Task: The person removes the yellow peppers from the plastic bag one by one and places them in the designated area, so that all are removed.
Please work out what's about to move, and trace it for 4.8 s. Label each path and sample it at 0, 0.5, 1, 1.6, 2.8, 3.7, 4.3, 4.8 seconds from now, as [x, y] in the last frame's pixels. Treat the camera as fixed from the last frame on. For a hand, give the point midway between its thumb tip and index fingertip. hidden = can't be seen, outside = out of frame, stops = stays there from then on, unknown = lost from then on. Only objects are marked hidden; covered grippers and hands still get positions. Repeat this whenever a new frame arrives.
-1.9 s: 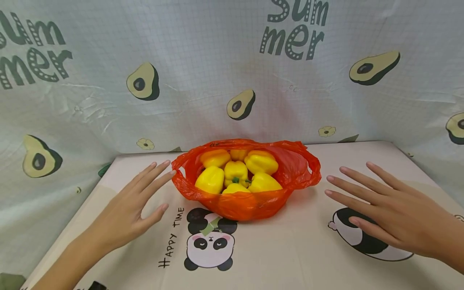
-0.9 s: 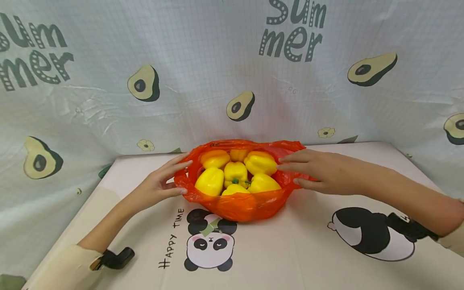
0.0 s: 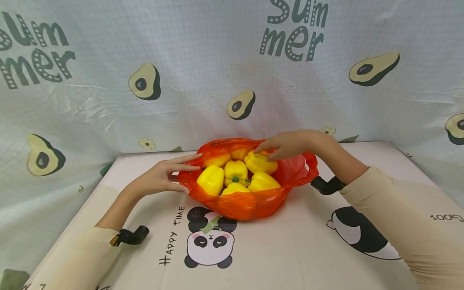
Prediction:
yellow bell pepper: [261, 162] [260, 164] [260, 163] [260, 163] [261, 160] [271, 159] [289, 168] [306, 168]
right hand: [257, 159] [248, 156] [251, 160] [251, 162] [250, 160] [260, 161] [278, 172] [294, 173]

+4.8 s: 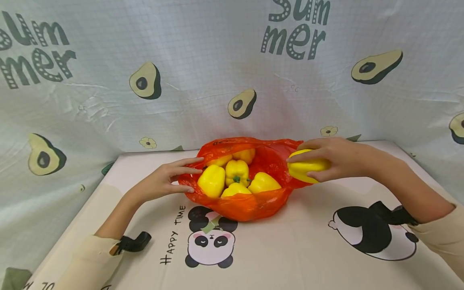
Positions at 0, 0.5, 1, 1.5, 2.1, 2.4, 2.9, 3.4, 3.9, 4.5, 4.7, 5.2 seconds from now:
yellow bell pepper: [308, 166] [326, 168] [341, 165] [346, 164] [355, 164] [359, 164] [360, 165] [357, 164] [357, 163] [360, 165] [358, 165] [354, 166]
right hand: [296, 171] [313, 171] [327, 169] [332, 167] [342, 162] [344, 162] [345, 163] [343, 162] [343, 161] [346, 163] [345, 163] [341, 165]

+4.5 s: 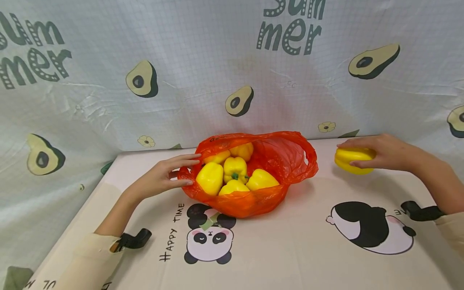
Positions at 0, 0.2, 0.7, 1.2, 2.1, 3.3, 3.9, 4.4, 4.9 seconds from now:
yellow bell pepper: [355, 160] [353, 159] [348, 160] [343, 159] [339, 146] stops
right hand: [343, 158] [342, 158] [338, 160] [334, 159] [332, 147] [323, 134] [297, 132] [274, 155] [251, 175]

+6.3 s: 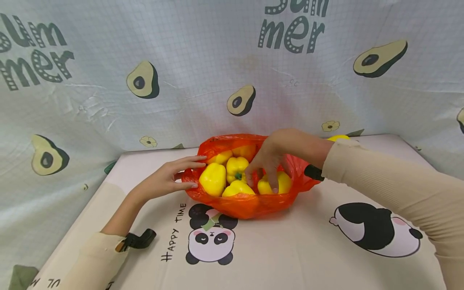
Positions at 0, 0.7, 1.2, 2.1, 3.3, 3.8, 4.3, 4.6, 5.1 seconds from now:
yellow bell pepper: [274, 184] [274, 180] [270, 177] [269, 153] [295, 148] [310, 136] [316, 127] [324, 131] [338, 128]
right hand: [261, 191] [266, 191] [262, 186] [265, 160] [292, 160] [305, 149] [308, 139] [314, 140] [334, 134]

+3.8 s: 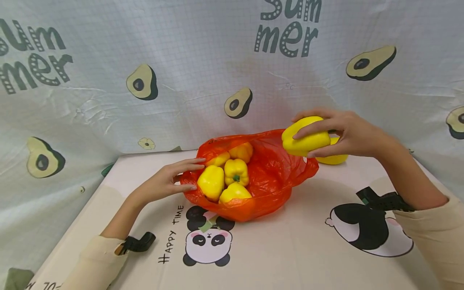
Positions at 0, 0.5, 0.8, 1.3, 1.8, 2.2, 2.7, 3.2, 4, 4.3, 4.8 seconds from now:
yellow bell pepper: [305, 137] [311, 128] [319, 132] [332, 129] [344, 132] [352, 136] [359, 138] [364, 139] [370, 137] stops
right hand: [300, 150] [303, 141] [309, 141] [328, 135] [340, 134] [348, 137] [356, 138] [359, 139] [363, 134] stops

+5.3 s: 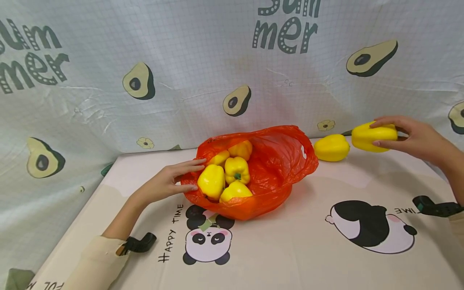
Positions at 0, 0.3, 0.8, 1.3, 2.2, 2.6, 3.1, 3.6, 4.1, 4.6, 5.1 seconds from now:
yellow bell pepper: [374, 136] [375, 138] [376, 141] [374, 146] [371, 149] [366, 148] [361, 147] stops
right hand: [369, 134] [369, 136] [371, 139] [369, 142] [368, 146] [363, 145] [358, 145] [361, 143] [363, 134] [343, 148] [331, 163]

